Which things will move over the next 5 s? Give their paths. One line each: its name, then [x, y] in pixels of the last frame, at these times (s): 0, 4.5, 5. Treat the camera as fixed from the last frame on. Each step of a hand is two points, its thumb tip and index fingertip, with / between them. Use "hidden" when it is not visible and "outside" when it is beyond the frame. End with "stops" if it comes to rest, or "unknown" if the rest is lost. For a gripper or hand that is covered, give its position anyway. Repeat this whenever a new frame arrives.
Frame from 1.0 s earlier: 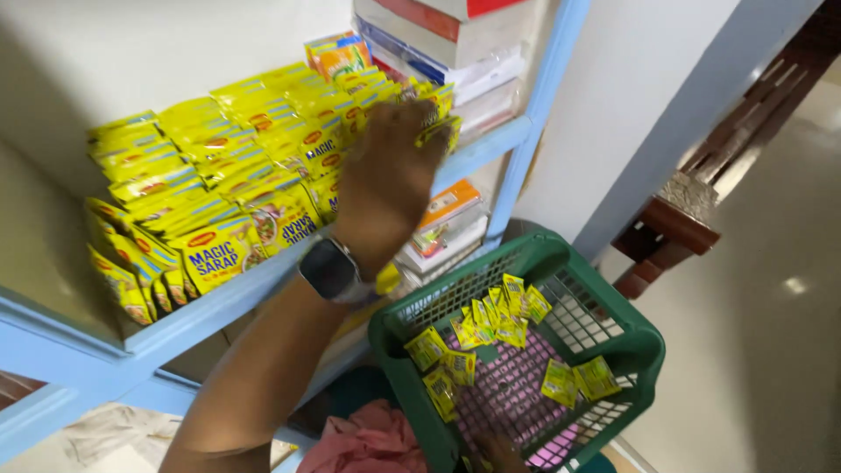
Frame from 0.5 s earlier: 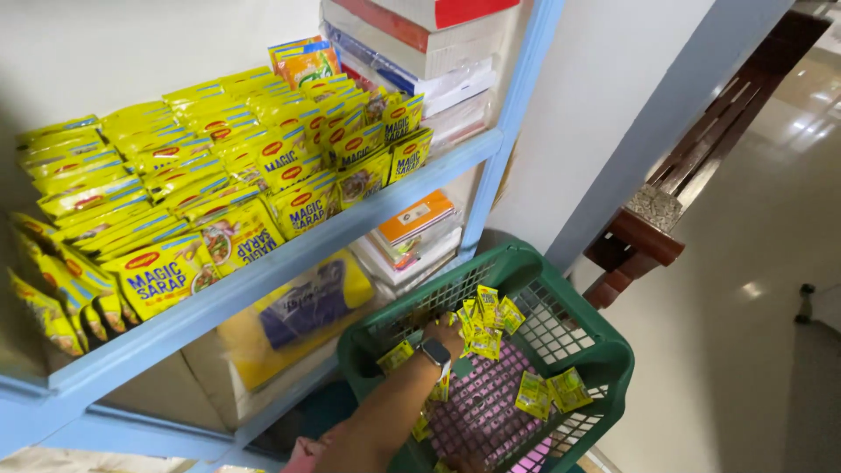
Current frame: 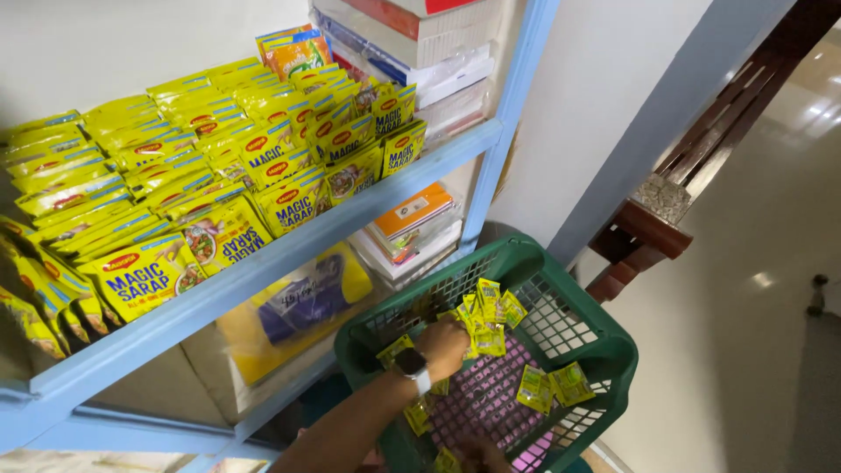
yellow Magic Sarap sachet: [463, 331] [472, 354] [436, 374]
left hand: [453, 352]/[458, 348] [457, 333]/[465, 325] [406, 363]/[434, 344]

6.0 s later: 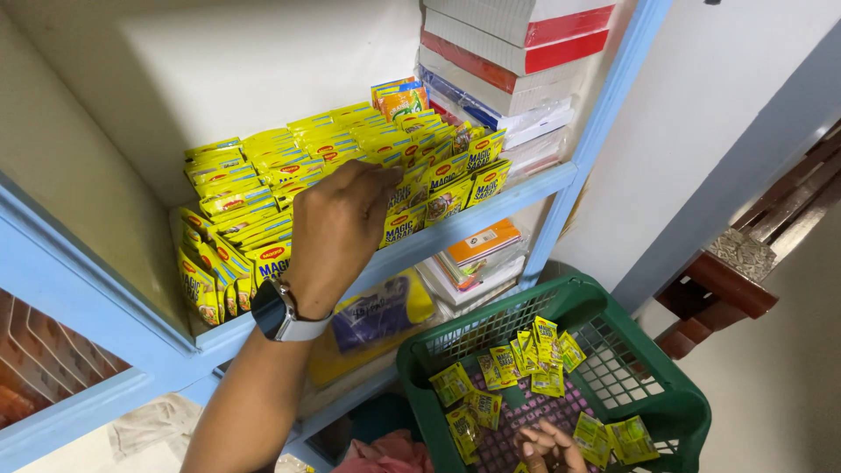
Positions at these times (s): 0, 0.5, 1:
yellow Magic Sarap sachet: [407, 187] [385, 179] [385, 179]
left hand: [383, 191]/[398, 175] [385, 212]/[403, 200] [475, 310]/[501, 284]
right hand: [529, 440]/[543, 424] [520, 444]/[533, 426] outside

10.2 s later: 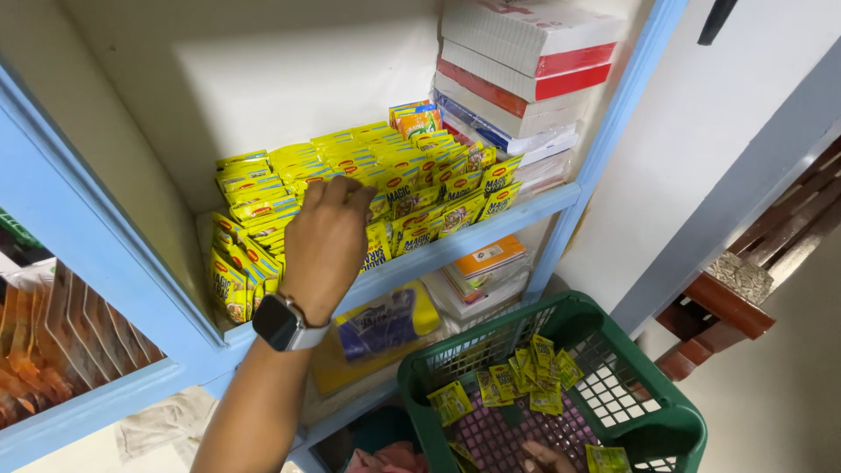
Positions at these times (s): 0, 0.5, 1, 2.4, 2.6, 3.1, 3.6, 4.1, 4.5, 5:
yellow Magic Sarap sachet: [607, 460] [607, 460] [607, 460] [607, 460] [607, 460] [607, 460] [607, 460] [615, 444] [590, 457] [557, 472]
yellow Magic Sarap sachet: hidden hidden hidden [364, 188] [365, 201] [387, 210] hidden hidden hidden hidden
left hand: [366, 216]/[373, 195] [496, 423]/[500, 415] [489, 431]/[491, 427] [336, 202]/[353, 178] [348, 206]/[365, 183] [379, 224]/[384, 209] [442, 242]/[448, 197] [498, 463]/[503, 434] [500, 466]/[495, 456] [500, 468]/[495, 462]

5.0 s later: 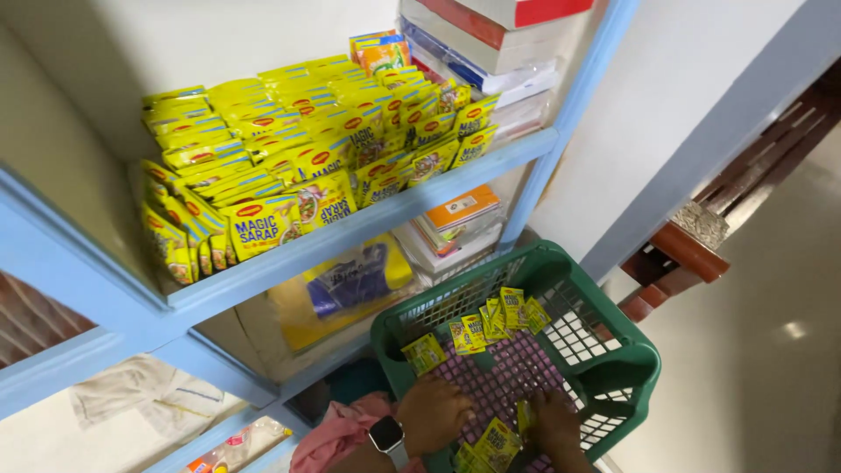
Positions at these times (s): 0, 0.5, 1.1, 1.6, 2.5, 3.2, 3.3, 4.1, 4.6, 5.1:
yellow Magic Sarap sachet: [526, 417] [527, 428] [490, 340] [323, 126] hidden hidden hidden hidden hidden hidden
yellow Magic Sarap sachet: hidden hidden hidden hidden hidden [477, 324] [477, 324] [479, 324] [464, 353] [299, 121]
left hand: [472, 418]/[467, 412] [472, 423]/[470, 412] [446, 340]/[479, 314] [307, 144]/[321, 98] [382, 168]/[355, 112] [470, 375]/[474, 348] [465, 390]/[465, 372] [464, 401]/[453, 402] [451, 361]/[443, 321] [272, 142]/[303, 83]
right hand: [529, 424]/[532, 393] [533, 455]/[528, 433] [494, 354]/[498, 335] [503, 364]/[510, 340] [496, 373]/[500, 353] [493, 451]/[483, 419] [494, 459]/[481, 425] [480, 364]/[479, 344] [493, 356]/[496, 350] unknown

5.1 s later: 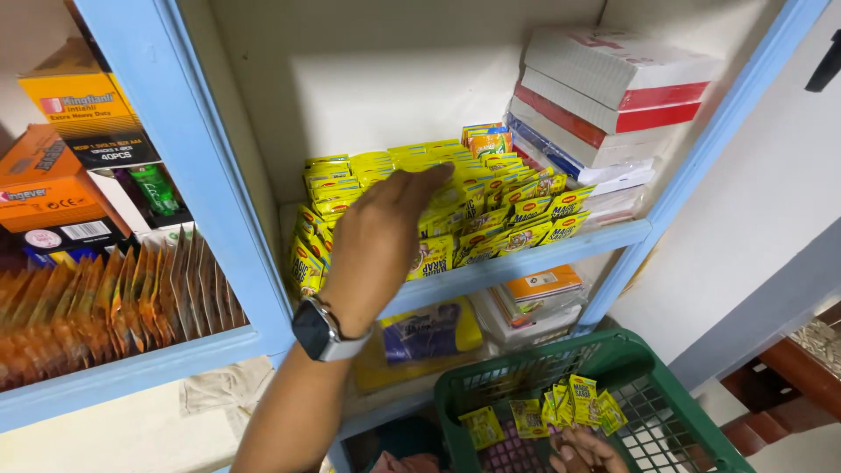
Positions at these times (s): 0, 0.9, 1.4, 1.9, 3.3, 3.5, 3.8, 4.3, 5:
yellow Magic Sarap sachet: outside outside outside [579, 451] [389, 209] [390, 221] [376, 226] [350, 235] [318, 246]
left hand: [412, 208]/[446, 171] [423, 293]/[438, 263] outside [531, 448]/[553, 416] [363, 221]/[389, 177] [373, 237]/[389, 203] [412, 260]/[390, 222] [456, 286]/[455, 235] [548, 436]/[553, 414]

